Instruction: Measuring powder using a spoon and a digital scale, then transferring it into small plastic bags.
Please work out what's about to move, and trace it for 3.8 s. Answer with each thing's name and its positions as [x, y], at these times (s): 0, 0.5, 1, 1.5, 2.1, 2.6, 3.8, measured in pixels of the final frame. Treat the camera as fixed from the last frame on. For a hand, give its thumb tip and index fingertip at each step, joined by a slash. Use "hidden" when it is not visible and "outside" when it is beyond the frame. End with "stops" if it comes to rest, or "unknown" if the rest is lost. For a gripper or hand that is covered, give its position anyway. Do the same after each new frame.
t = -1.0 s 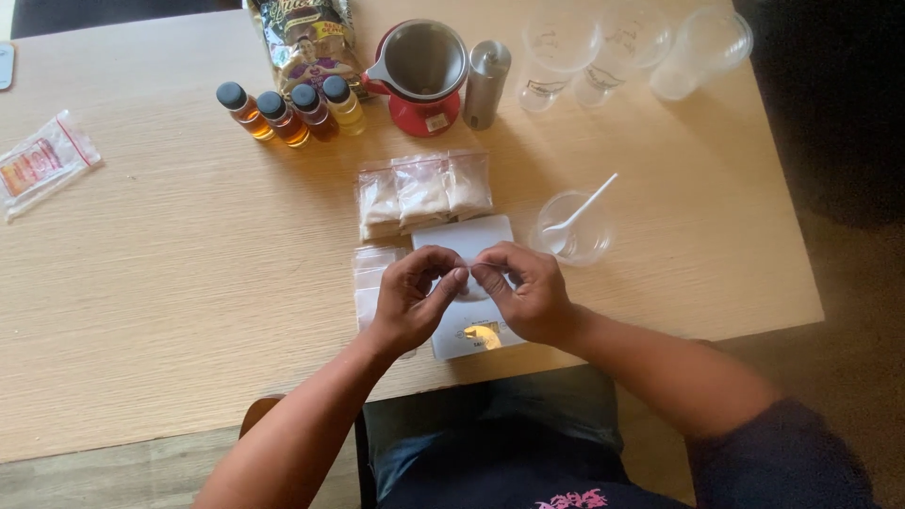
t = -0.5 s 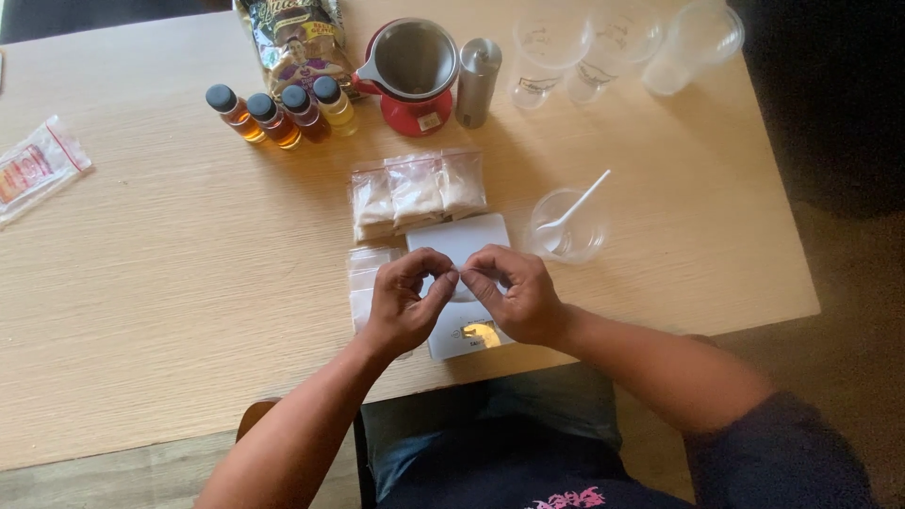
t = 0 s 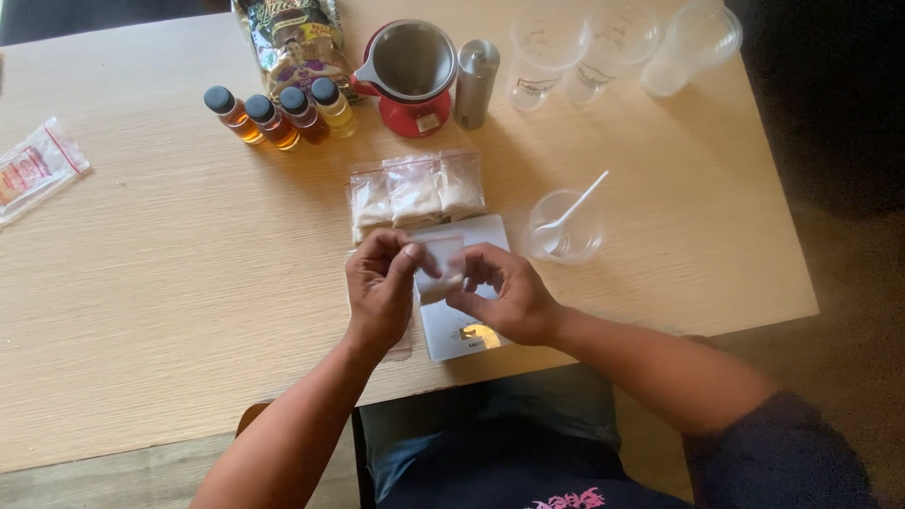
small zip bag of beige powder: [440, 269] [454, 238] [450, 244] [454, 244] [458, 257] [457, 274] [456, 264]
left hand: [412, 246]/[416, 249] [448, 272]/[445, 248] [449, 270]/[429, 246] [456, 278]/[448, 237] [458, 282]/[446, 232] [456, 283]/[455, 260] [441, 265]/[440, 262]
right hand: [451, 293]/[447, 271] [466, 270]/[462, 250] [470, 268]/[467, 252] [473, 271]/[466, 248] [470, 271]/[461, 248] [471, 275]/[457, 257] [502, 315]/[516, 309]

